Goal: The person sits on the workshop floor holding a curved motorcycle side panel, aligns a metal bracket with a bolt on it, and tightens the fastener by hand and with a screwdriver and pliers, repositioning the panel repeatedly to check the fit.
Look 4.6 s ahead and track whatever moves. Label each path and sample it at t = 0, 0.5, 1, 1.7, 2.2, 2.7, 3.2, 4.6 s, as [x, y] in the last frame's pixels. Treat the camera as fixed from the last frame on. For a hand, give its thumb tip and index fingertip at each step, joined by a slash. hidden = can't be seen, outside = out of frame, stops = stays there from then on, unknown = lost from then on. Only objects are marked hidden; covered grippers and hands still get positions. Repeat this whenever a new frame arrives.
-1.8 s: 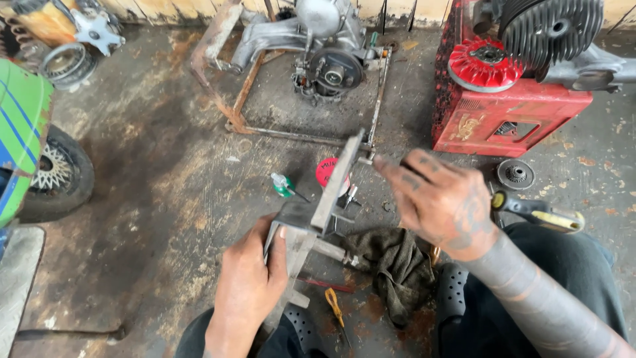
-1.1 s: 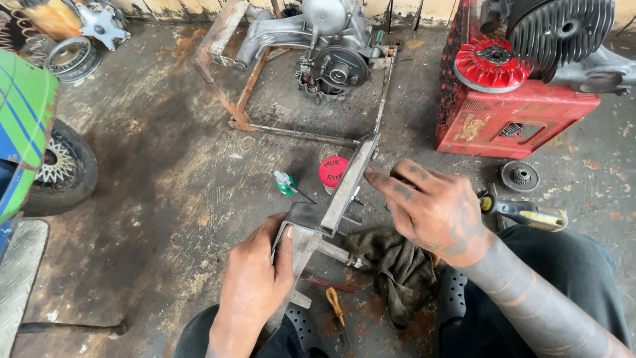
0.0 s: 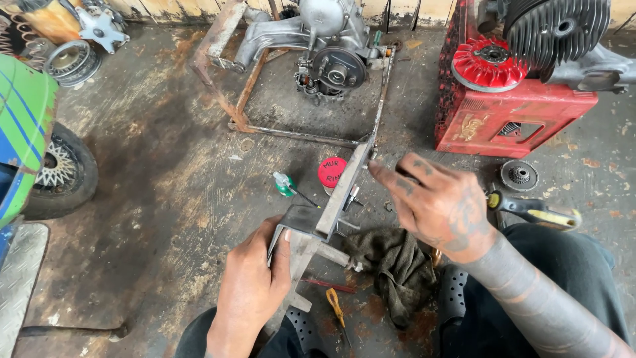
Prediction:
black and yellow screwdriver: [497, 201] [491, 199] [494, 195] [501, 201] [502, 202] [513, 199] [499, 198] [497, 205]
right hand: [401, 183]/[377, 156] [397, 183]/[375, 161] [402, 182]/[377, 164] [400, 185]/[375, 158] [400, 186]/[375, 159] [405, 182]/[382, 157] [394, 181]/[374, 159] [388, 189]/[369, 167]

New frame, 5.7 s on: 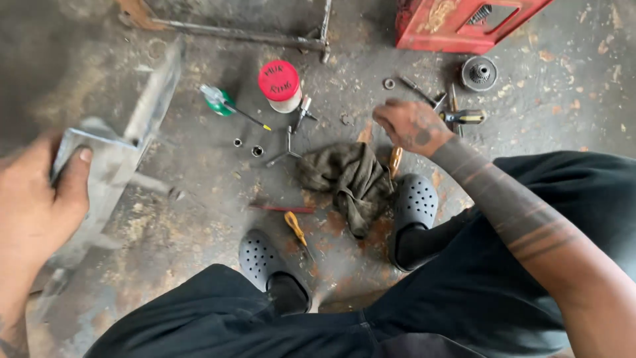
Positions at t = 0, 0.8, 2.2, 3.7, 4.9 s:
grey metal panel with bracket and studs: [114, 169] [236, 192] [252, 199] stops
black and yellow screwdriver: [449, 117] [430, 189] stops
dirty olive rag: [348, 181] [369, 206] [356, 196] [358, 188] [345, 174]
left hand: [75, 154]/[73, 141] [220, 192]/[220, 189] [242, 199]/[247, 197] [244, 198]/[247, 196] [240, 201]/[243, 201]
right hand: [389, 120]/[383, 118] [363, 240]/[373, 221] [286, 203]/[295, 198] [294, 222]/[293, 204] [291, 189]/[284, 183]

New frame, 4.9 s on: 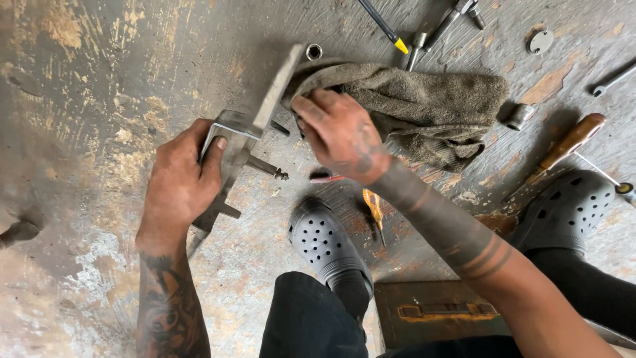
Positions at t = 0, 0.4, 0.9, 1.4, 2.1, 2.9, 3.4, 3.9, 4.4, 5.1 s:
grey metal panel with bracket and studs: [241, 139] [235, 147] [230, 155] [239, 162] [223, 160] [215, 165] [234, 160] [221, 165] [201, 152] [188, 160]
dirty olive rag: [407, 109] [404, 113] [413, 117] [400, 111] [380, 119] stops
red toothbrush: [336, 178] [336, 178] [336, 178] [336, 178] [367, 166] [260, 140] [303, 148] [269, 146] [325, 134] [316, 160]
left hand: [219, 141]/[223, 137] [217, 145]/[224, 136] [212, 154]/[217, 143] [215, 156]/[221, 147] [203, 159]/[210, 148] [196, 166]/[202, 154] [212, 167]/[217, 155] [198, 170]/[205, 157] [189, 167]/[186, 158] [178, 171]/[181, 182]
right hand: [304, 119]/[293, 109] [290, 131]/[272, 115] [344, 155]/[333, 145] [326, 150]/[315, 144] [392, 175]/[384, 163] [319, 156]/[290, 136] [354, 161]/[319, 143] [322, 163]/[289, 145] [365, 171]/[344, 153] [357, 171]/[320, 159]

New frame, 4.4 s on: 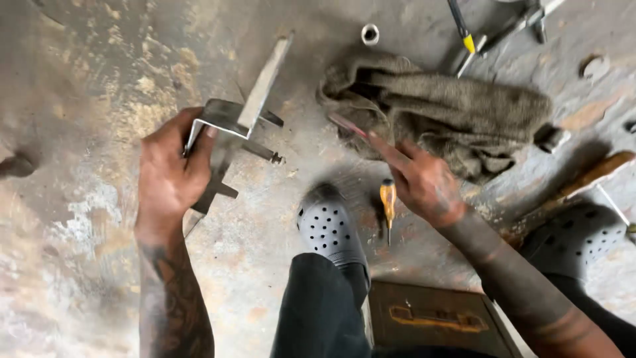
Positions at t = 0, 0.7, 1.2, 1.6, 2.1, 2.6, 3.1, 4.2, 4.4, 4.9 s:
grey metal panel with bracket and studs: [231, 129] [215, 135] [230, 147] [214, 152] [223, 181] [238, 183] [249, 140] [244, 122] [243, 123] [233, 132]
red toothbrush: [362, 133] [343, 157] [289, 131] [360, 161] [389, 184] [406, 180] [388, 164] [341, 110] [293, 95] [273, 93]
left hand: [215, 143]/[213, 132] [204, 145]/[205, 157] [209, 149]/[216, 142] [192, 153]/[200, 142] [183, 189]/[193, 172] [204, 193]/[206, 177] [218, 138]/[220, 132] [230, 135]/[227, 120] [234, 145]/[226, 126] [172, 253]/[116, 111]
right hand: [388, 175]/[371, 155] [376, 173]/[342, 155] [331, 163]/[304, 137] [390, 174]/[368, 161] [404, 192]/[400, 181] [415, 187]/[417, 177] [399, 184]/[393, 170] [353, 153]/[338, 129] [297, 140]/[287, 131] [269, 146]/[264, 140]

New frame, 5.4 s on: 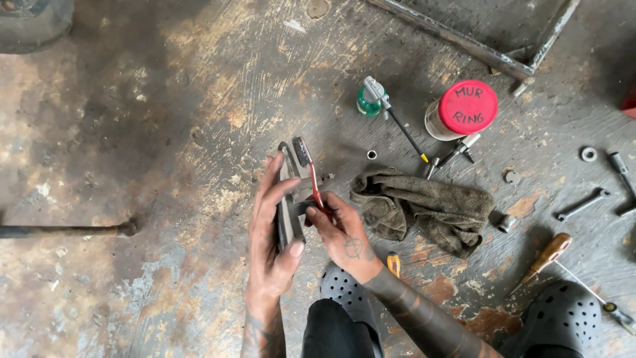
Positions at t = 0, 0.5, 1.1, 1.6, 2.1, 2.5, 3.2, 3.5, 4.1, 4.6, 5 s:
grey metal panel with bracket and studs: [291, 199] [297, 198] [286, 194] [278, 195] [280, 197] [277, 201] [272, 200] [281, 201] [309, 209] stops
red toothbrush: [313, 181] [323, 210] [320, 232] [304, 222] [305, 206] [314, 210] [300, 220] [319, 207] [335, 235] [345, 238] [370, 241]
left hand: [303, 248]/[300, 184] [307, 231]/[314, 178] [291, 216]/[292, 185] [275, 224]/[275, 192] [278, 219]/[279, 191] [279, 233]/[285, 201] [269, 229]/[280, 201] [283, 232]/[298, 205] [301, 253]/[324, 227] stops
right hand: [310, 213]/[305, 214] [359, 244]/[337, 213] [361, 269]/[333, 231] [341, 257]/[317, 221] [346, 236]/[319, 206] [353, 234]/[330, 210] [339, 254]/[314, 225] [353, 238]/[329, 215] [382, 257]/[348, 237] [397, 259]/[364, 236] [409, 254]/[380, 238]

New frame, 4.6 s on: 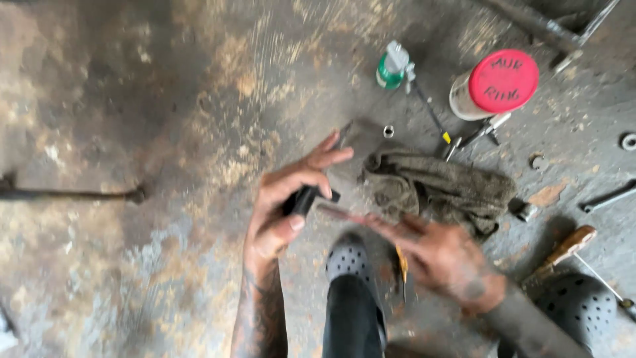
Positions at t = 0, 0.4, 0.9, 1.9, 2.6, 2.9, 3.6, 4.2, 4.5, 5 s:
grey metal panel with bracket and studs: [320, 179] [317, 179] [324, 174] [332, 179] [356, 173] [354, 157] [353, 175] [391, 189] stops
black and yellow screwdriver: [622, 300] [622, 300] [622, 300] [622, 300] [591, 316] [584, 306] [489, 327] [508, 356] [513, 353] [554, 348]
red toothbrush: [353, 218] [379, 222] [371, 218] [430, 240] [420, 244] stops
left hand: [306, 229]/[333, 201] [305, 228]/[332, 199] [309, 230]/[336, 205] [298, 214]/[297, 163] [322, 179]/[338, 138] [330, 158]/[354, 128] [324, 189]/[328, 162] [352, 205]/[370, 179] stops
right hand: [406, 242]/[372, 216] [417, 236]/[389, 219] [408, 237]/[381, 218] [431, 251]/[428, 240] [539, 286]/[542, 275] [551, 276]/[553, 273] [426, 242]/[414, 221] [381, 224]/[366, 208] [379, 228]/[363, 210] [384, 223]/[366, 210]

